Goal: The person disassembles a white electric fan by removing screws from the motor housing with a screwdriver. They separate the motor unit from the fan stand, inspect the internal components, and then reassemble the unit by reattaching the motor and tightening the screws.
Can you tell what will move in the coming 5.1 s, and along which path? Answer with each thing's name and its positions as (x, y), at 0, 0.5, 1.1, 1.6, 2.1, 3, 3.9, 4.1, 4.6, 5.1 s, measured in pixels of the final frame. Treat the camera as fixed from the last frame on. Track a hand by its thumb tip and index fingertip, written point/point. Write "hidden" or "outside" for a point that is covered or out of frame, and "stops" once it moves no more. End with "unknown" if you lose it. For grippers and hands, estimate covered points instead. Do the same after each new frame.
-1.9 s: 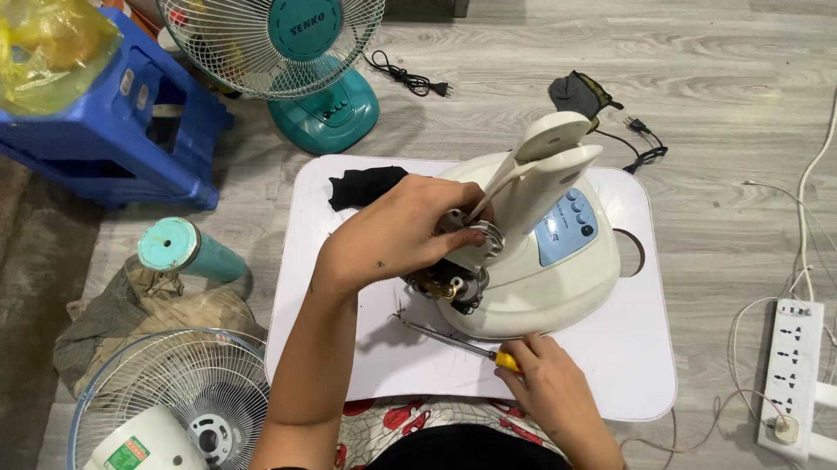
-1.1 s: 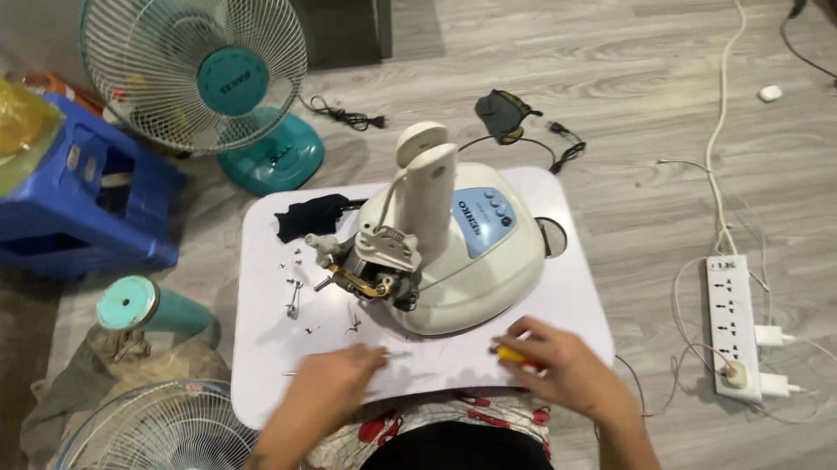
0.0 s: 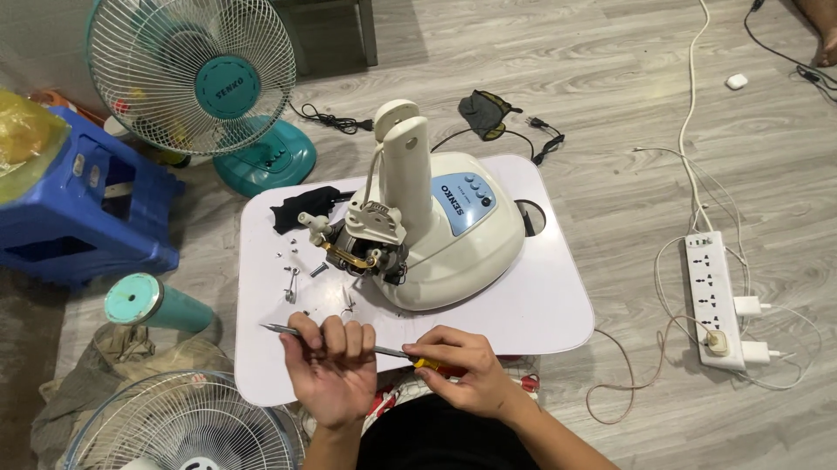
yellow and red screwdriver: (399, 355) (405, 359) (412, 334) (512, 281) (534, 247) (538, 229) (544, 220) (542, 212) (538, 222) (543, 226)
metal fan motor: (362, 249) (362, 249) (362, 249) (362, 249) (370, 244) (375, 245) (379, 245) stops
white plastic neck bracket: (375, 222) (375, 222) (375, 222) (375, 222) (391, 218) (390, 224) (396, 223) (397, 221) stops
left hand: (282, 332)/(315, 350) (302, 331)/(335, 350) (331, 291)/(358, 307) (420, 265)/(435, 251) (418, 227)/(367, 185) (409, 238)/(381, 186) (414, 237)/(382, 185) (414, 238)/(383, 186) (413, 234)/(376, 176) (410, 237)/(378, 184)
right hand: (420, 375)/(402, 351) (414, 377)/(401, 345) (450, 370)/(433, 325) (491, 286)/(484, 278) (501, 243)/(521, 231) (507, 232)/(522, 221) (513, 227)/(527, 215) (516, 215)/(529, 208) (509, 224)/(528, 212) (514, 227)/(532, 216)

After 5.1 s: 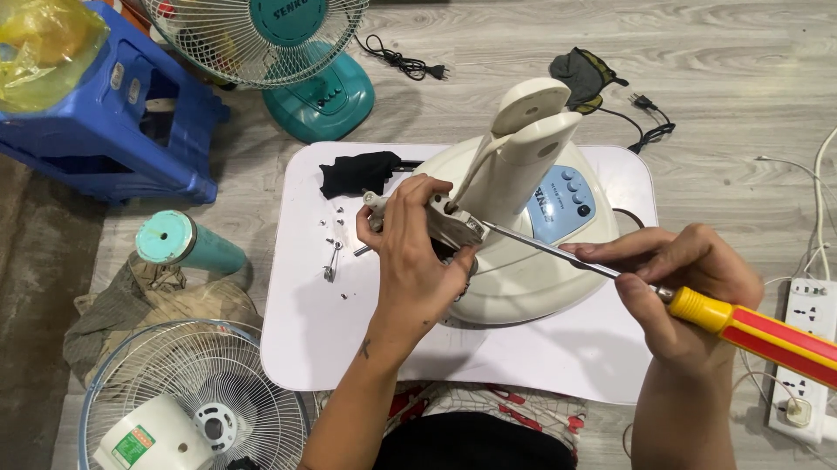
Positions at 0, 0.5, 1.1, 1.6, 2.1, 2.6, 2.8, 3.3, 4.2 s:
yellow and red screwdriver: (667, 296) (653, 310) (664, 278) (665, 275) (674, 196) (669, 197) (665, 171) (662, 294) (588, 349)
metal fan motor: (435, 245) (438, 246) (439, 245) (439, 244) (441, 245) (440, 246) (440, 246) (438, 248) (449, 277)
left hand: (473, 251)/(449, 186) (471, 249)/(450, 185) (477, 245)/(452, 182) (500, 238)/(462, 192) (498, 235)/(459, 186) (496, 235)/(461, 184) (496, 235)/(461, 185) (511, 239)/(463, 191) (489, 233)/(465, 210)
right hand: (621, 284)/(653, 278) (606, 291)/(641, 293) (620, 263)/(648, 259) (609, 262)/(602, 262) (624, 206)/(614, 208) (612, 216)/(606, 210) (618, 189)/(611, 188) (609, 275)/(605, 259) (567, 322)/(563, 301)

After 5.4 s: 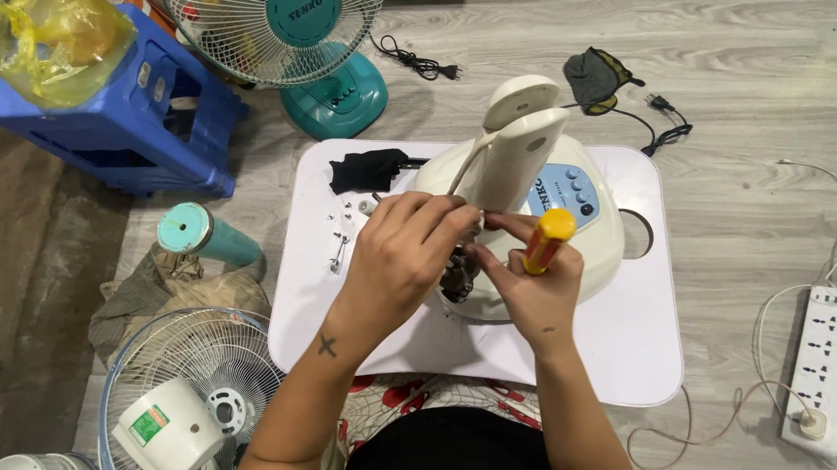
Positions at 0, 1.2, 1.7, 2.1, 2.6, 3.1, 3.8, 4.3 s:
yellow and red screwdriver: (544, 245) (530, 253) (532, 263) (530, 262) (536, 253) (535, 262) (495, 349) (461, 339)
metal fan motor: (454, 274) (457, 279) (462, 283) (463, 284) (447, 266) (450, 267) (440, 257) (440, 257)
white plastic neck bracket: (473, 227) hidden (461, 227) (457, 225) (451, 224) (455, 225) stops
left hand: (468, 220)/(480, 208) (460, 239)/(493, 201) (460, 241)/(494, 203) (459, 240)/(485, 200) (450, 234)/(441, 164) (451, 234)/(454, 175) (332, 296)/(322, 267) (351, 314)/(349, 293)
right hand: (472, 251)/(492, 215) (470, 246)/(485, 218) (465, 250)/(480, 221) (465, 246)/(483, 215) (475, 242)/(485, 234) (472, 244)/(483, 217) (487, 360)/(481, 337) (450, 354)/(450, 334)

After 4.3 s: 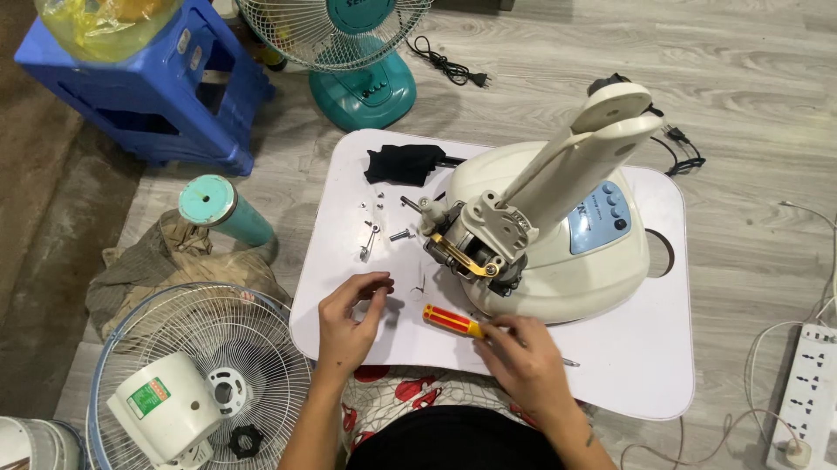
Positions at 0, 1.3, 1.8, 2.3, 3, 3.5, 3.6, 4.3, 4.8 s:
metal fan motor: (473, 251) (471, 248) (472, 245) (472, 245) (473, 232) (471, 240) (466, 242) (410, 199) (397, 173)
white plastic neck bracket: (498, 225) (509, 206) (506, 221) (506, 221) (503, 219) (497, 217) (494, 220) (481, 203) (485, 179)
white fan stand: (557, 232) (557, 232) (557, 232) (557, 232) (553, 214) (553, 211) (553, 211) (555, 224) (555, 224)
left hand: (387, 295)/(387, 274) (473, 189)/(473, 129) (366, 269)/(369, 261) (408, 268)/(418, 263) (458, 266)/(467, 246) (469, 278)/(463, 249) (465, 282)/(460, 256) (400, 260)/(416, 225) (406, 235)/(375, 192)
right hand: (478, 345)/(480, 326) (540, 222)/(566, 199) (523, 233)/(539, 214) (530, 227)/(542, 208) (524, 235)/(538, 211) (523, 240)/(532, 213) (520, 245)/(531, 217) (509, 240)/(530, 214) (520, 232)/(553, 181)

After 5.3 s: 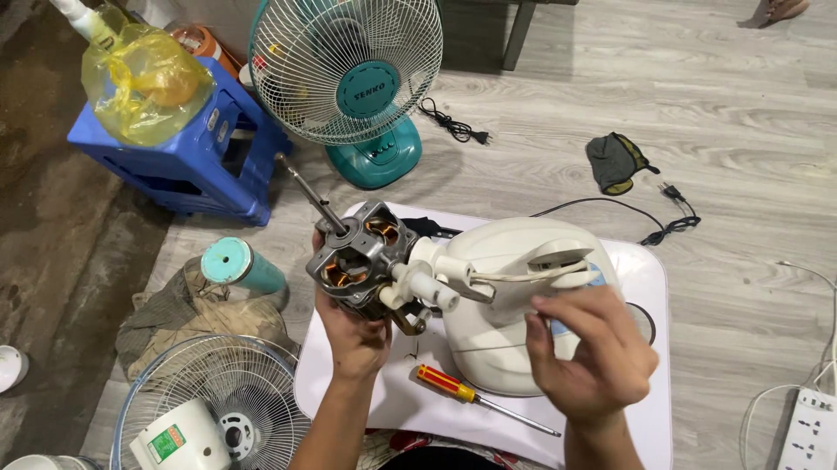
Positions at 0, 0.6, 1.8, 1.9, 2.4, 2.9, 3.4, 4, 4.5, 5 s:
metal fan motor: (366, 261) (446, 200) (343, 249) (344, 250) (362, 276) (394, 305) (428, 316) (452, 328) (450, 321) (447, 322)
white plastic neck bracket: (451, 274) (560, 206) (464, 290) (464, 290) (464, 290) (464, 290) (465, 304) (479, 296) (470, 302) (470, 302)
left hand: (371, 308)/(334, 247) (475, 293)/(365, 141) (346, 294)/(332, 247) (347, 287)/(337, 250) (337, 285)/(350, 260) (357, 318)/(398, 285) (399, 310)/(438, 299) (425, 320)/(464, 321) (432, 332)/(459, 322) (421, 333)/(420, 316)
right hand: (528, 310)/(541, 305) (557, 269)/(576, 169) (375, 339)/(382, 333) (366, 302)/(365, 264) (393, 352)/(386, 359) (499, 358)/(516, 329) (472, 320)/(478, 293) (458, 256)/(478, 253) (531, 292)/(506, 252) (588, 367)/(591, 341)

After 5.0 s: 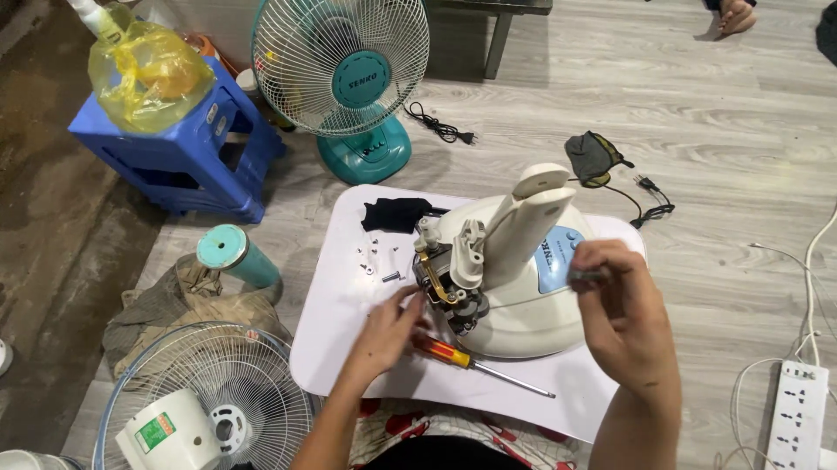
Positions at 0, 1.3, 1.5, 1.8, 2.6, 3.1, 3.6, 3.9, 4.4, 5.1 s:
white plastic neck bracket: (468, 253) (477, 231) (472, 236) (463, 234) (471, 229) (467, 244) (463, 239) (464, 239) (473, 236) (473, 239)
metal torsion spring: (588, 277) (519, 211) (471, 218) (470, 220) hidden hidden hidden hidden (475, 227) (473, 228)
left hand: (423, 292)/(421, 286) (460, 247)/(470, 216) (460, 241)/(472, 209) (451, 262)/(476, 204) (457, 234)/(462, 206) (457, 234)/(474, 213) (465, 230)/(461, 219) (463, 234)/(473, 212) (477, 244)/(475, 210) (457, 237)/(478, 218)
right hand: (580, 292)/(581, 261) (520, 228)/(568, 191) (485, 219)/(487, 219) (473, 227)/(473, 220) (466, 216)/(439, 199) (451, 205)/(458, 202) (475, 201)/(458, 172) (481, 201)/(456, 160) (485, 196)/(485, 156) (469, 203)/(483, 188)

